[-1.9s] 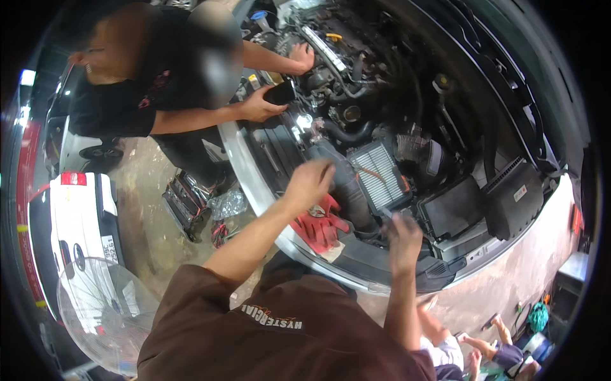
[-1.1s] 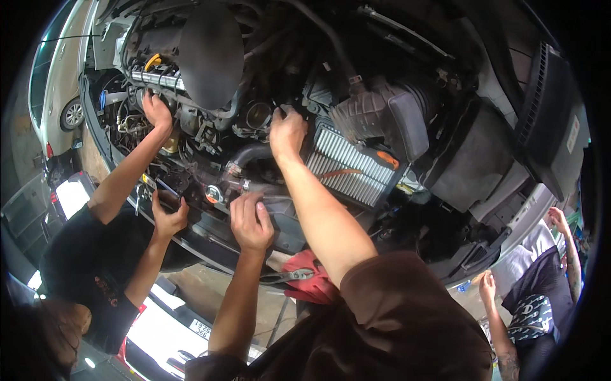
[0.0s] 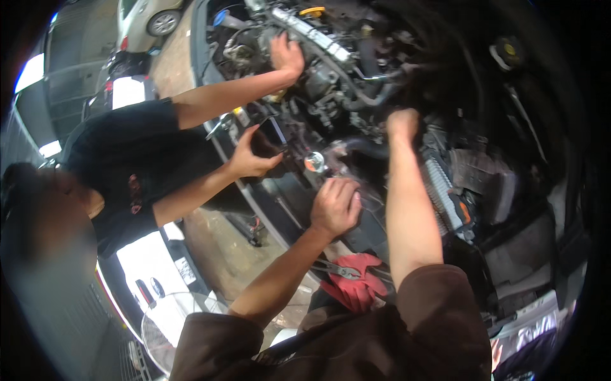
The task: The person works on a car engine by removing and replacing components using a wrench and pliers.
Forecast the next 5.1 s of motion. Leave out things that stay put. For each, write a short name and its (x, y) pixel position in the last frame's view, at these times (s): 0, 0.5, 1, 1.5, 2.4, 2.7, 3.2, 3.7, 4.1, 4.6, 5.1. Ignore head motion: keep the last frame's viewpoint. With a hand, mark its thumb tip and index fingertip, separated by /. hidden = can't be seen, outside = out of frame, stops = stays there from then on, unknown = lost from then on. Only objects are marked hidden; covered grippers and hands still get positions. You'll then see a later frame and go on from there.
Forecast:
left hand: (354, 195)/(355, 187) (351, 195)/(351, 188) (355, 196)/(354, 188) (356, 195)/(354, 189) (379, 126)/(352, 116) (378, 120)/(360, 122) (381, 120)/(358, 123) (381, 120)/(366, 123) (379, 121)/(365, 126) (380, 119)/(369, 124) (381, 120)/(361, 120)
right hand: (393, 113)/(393, 117) (379, 116)/(384, 115) (381, 115)/(387, 120) (384, 112)/(389, 116) (391, 124)/(394, 122) (390, 120)/(393, 116) (391, 117)/(389, 112) (390, 114)/(387, 107) (389, 116)/(387, 109) (391, 111)/(389, 105) (396, 112)/(393, 104)

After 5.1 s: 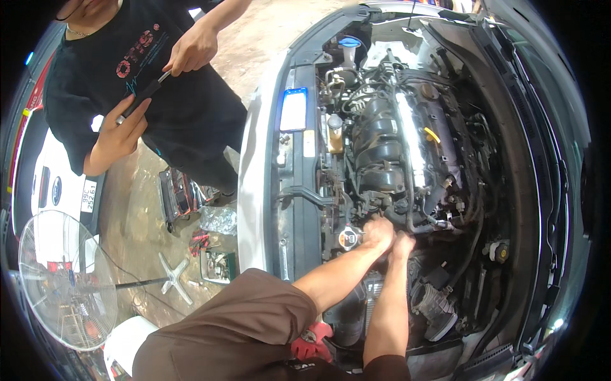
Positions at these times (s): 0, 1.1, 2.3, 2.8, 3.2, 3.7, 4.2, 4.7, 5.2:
black-handled socket driver: (141, 97) (141, 97) (159, 174) (163, 184) (164, 202) (117, 326) (227, 316) (211, 318) (219, 330)
small ratchet wrench: hidden outside (233, 380) (193, 282) (104, 299) (77, 356) (77, 356) (77, 356) hidden
left hand: (391, 232)/(375, 219) (115, 267)/(113, 254) (68, 264)/(64, 250) (83, 264)/(78, 246) (73, 289)/(83, 275) (82, 377)/(89, 368) outside (162, 380)/(171, 379) outside/(187, 377)
right hand: (399, 231)/(400, 224) (379, 362)/(393, 352) (294, 333)/(304, 316) (233, 244)/(255, 230) (154, 277)/(150, 258) (129, 352)/(123, 339) outside/(147, 376) (92, 355)/(83, 348) (97, 345)/(97, 342)

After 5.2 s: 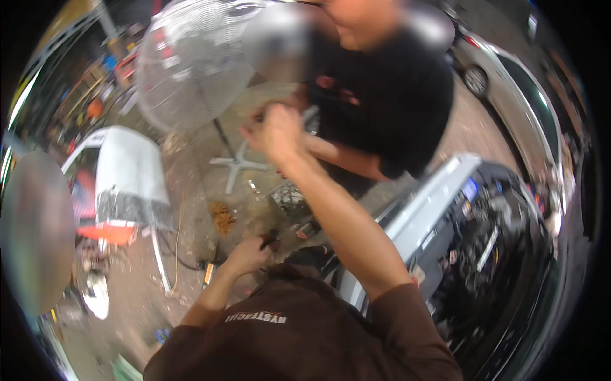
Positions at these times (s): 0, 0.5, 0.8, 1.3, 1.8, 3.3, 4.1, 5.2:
black-handled socket driver: (270, 238) (326, 241) (409, 267) (423, 278) (415, 309) (441, 308) (436, 288) (434, 288)
left hand: (272, 247)/(269, 247) (328, 244)/(316, 245) (409, 270)/(392, 267) (420, 278)/(411, 268) (430, 297)/(424, 307) (438, 271)/(444, 267) (433, 274)/(434, 276) (432, 277)/(433, 277)
right hand: (244, 128)/(251, 126) (416, 246)/(411, 235) (436, 293)/(436, 284) (437, 302)/(436, 298) (414, 334)/(411, 330) (442, 312)/(441, 311) (438, 287)/(437, 288) (434, 286)/(434, 288)

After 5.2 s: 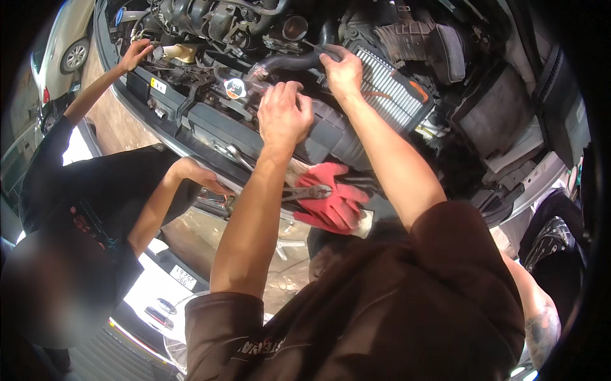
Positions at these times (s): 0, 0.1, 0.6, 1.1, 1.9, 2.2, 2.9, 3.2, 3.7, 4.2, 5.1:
left hand: (300, 95)/(299, 89) (301, 95)/(301, 88) (302, 94)/(301, 89) (302, 95)/(300, 89) (307, 85)/(303, 79) (281, 37)/(282, 41) (276, 38)/(285, 37) (279, 37)/(288, 35) (281, 36)/(289, 36) (275, 40)/(284, 37) (272, 42)/(278, 42)
right hand: (321, 56)/(325, 48) (322, 56)/(325, 47) (316, 60)/(313, 47) (312, 51)/(318, 53) (317, 48)/(331, 46) (310, 52)/(322, 51) (317, 45)/(327, 42) (313, 47)/(323, 51) (319, 44)/(323, 47) (313, 52)/(331, 47) (316, 51)/(329, 51)

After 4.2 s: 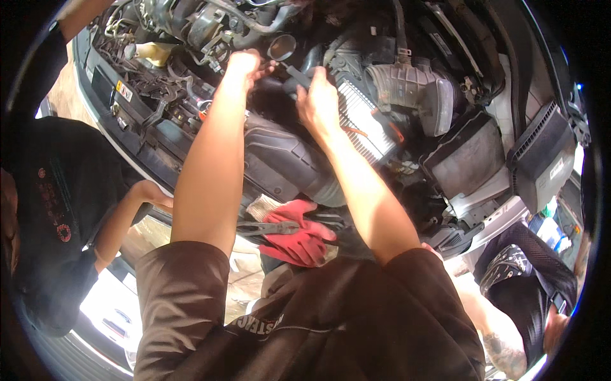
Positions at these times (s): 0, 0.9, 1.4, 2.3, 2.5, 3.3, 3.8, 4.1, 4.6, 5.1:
right hand: (295, 75)/(314, 72) (300, 76)/(312, 77) (300, 77)/(311, 80) (292, 79)/(309, 76) (289, 82)/(307, 69) (294, 77)/(304, 90) (296, 73)/(308, 83) (301, 65)/(299, 82) (294, 72)/(310, 73) (293, 71)/(302, 80)

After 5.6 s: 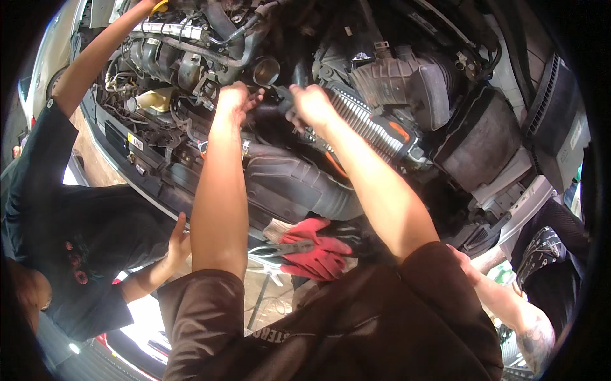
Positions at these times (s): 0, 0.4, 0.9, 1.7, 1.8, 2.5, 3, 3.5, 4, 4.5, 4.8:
black-handled socket driver: (283, 94) (279, 93) (279, 98) (282, 96) (283, 94) (264, 99) (280, 98) (273, 66) (263, 68) (268, 69) (273, 68)
left hand: (242, 85)/(252, 83) (241, 84)/(252, 84) (241, 84)/(253, 84) (237, 82)/(249, 86) (239, 82)/(250, 85) (245, 93)/(243, 87) (265, 137)/(266, 132) (263, 136)/(265, 134) (264, 137)/(266, 136) (270, 137)/(271, 136) (270, 135)/(270, 134)
right hand: (288, 89)/(292, 97) (286, 90)/(296, 96) (288, 94)/(297, 96) (288, 89)/(288, 105) (289, 91)/(294, 99) (276, 103)/(284, 100) (284, 97)/(296, 94) (270, 70)/(277, 64) (269, 68)/(272, 66) (276, 65)/(277, 64) (279, 68)/(285, 63)

